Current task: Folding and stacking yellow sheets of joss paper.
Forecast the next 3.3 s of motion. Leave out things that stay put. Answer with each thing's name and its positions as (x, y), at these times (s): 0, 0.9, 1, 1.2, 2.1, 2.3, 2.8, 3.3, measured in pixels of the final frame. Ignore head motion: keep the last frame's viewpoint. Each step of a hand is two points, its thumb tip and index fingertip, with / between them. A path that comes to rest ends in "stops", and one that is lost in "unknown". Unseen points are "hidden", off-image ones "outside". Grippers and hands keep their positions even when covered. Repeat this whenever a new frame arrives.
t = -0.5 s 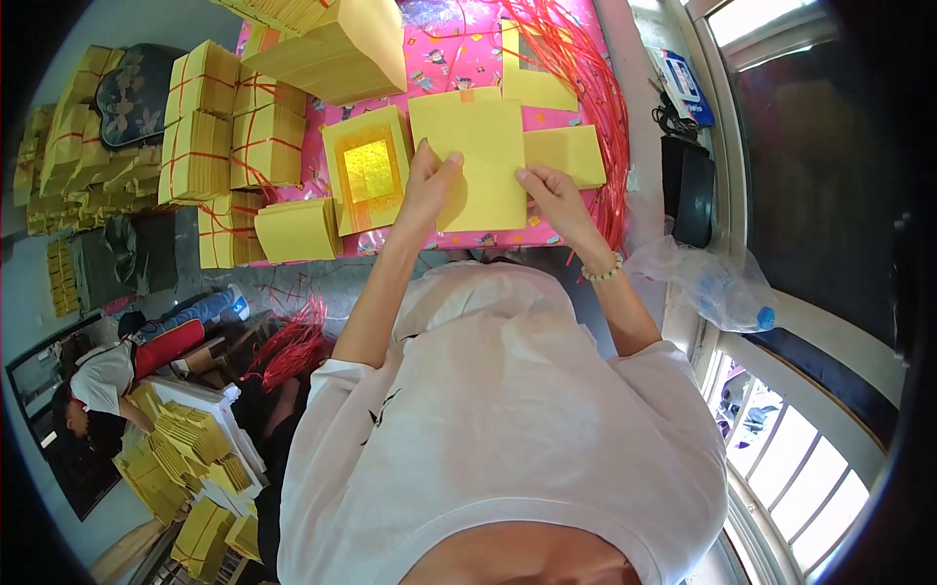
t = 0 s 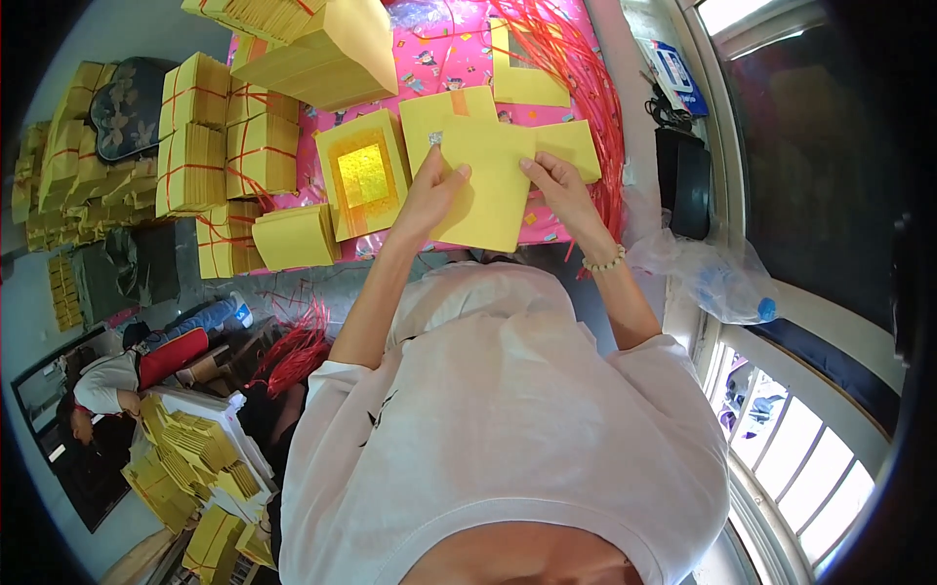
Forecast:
plain yellow joss paper sheet: (482, 183) (564, 149) (564, 149) (555, 152) stops
left hand: (470, 167)/(466, 144) (508, 143)/(500, 126) (506, 147)/(499, 130) (488, 168)/(487, 154) (481, 185)/(481, 173) (480, 188)/(482, 176) (462, 195)/(463, 183) (462, 226)/(454, 206)
right hand: (524, 161)/(515, 171) (598, 159)/(603, 158) (597, 159)/(603, 158) (587, 161)/(594, 160) (578, 164)/(592, 166) (581, 168)/(597, 167) (580, 169)/(589, 160) (514, 210)/(511, 190)

